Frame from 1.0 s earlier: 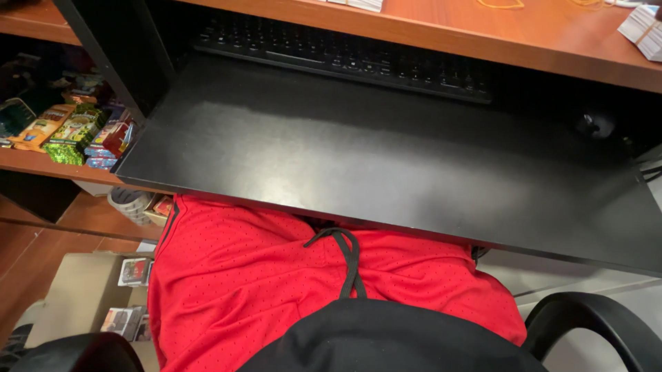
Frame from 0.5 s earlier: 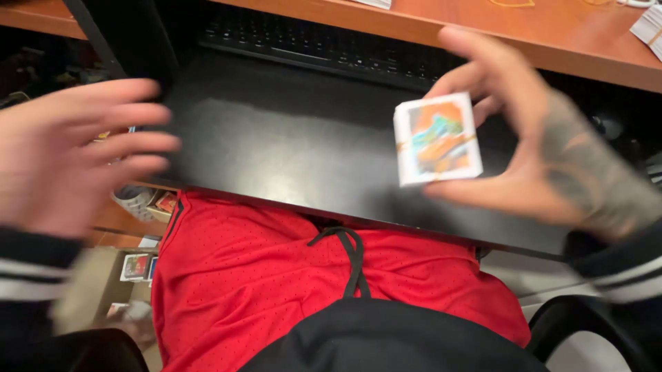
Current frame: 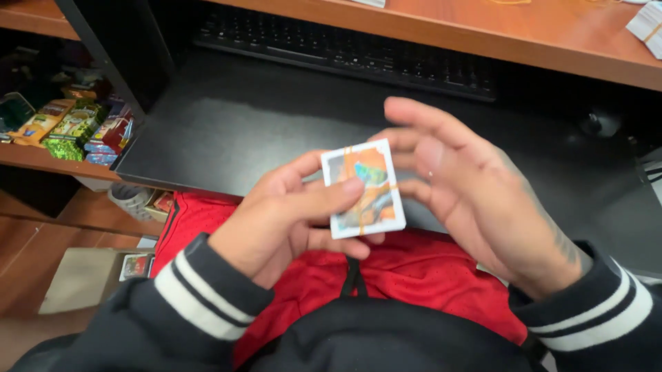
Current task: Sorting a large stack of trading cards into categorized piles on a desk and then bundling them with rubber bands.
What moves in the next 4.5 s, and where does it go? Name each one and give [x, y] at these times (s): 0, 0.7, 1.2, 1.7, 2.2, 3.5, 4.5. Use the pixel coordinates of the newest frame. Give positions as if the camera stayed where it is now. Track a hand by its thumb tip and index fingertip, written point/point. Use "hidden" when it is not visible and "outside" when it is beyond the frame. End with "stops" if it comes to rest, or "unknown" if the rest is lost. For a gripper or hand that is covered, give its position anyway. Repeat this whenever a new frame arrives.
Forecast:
banded card stack with orange and teal top card: [363, 189] [377, 216] [360, 199] [245, 121] [250, 140] [280, 151] [193, 148]
banded card stack with dark top card: hidden hidden hidden hidden hidden [306, 149] [217, 87]
orange rubber band: hidden [382, 201] [397, 174] [409, 259] hidden hidden hidden
left hand: [361, 188]/[370, 169] [353, 194]/[376, 182] [339, 183]/[360, 174] [217, 125]/[241, 99] [226, 127]/[234, 123] [255, 138]/[294, 118] [183, 125]/[200, 122]
right hand: [421, 151]/[386, 109] [394, 177]/[382, 188] [423, 177]/[413, 188] [439, 259]/[451, 279] unknown

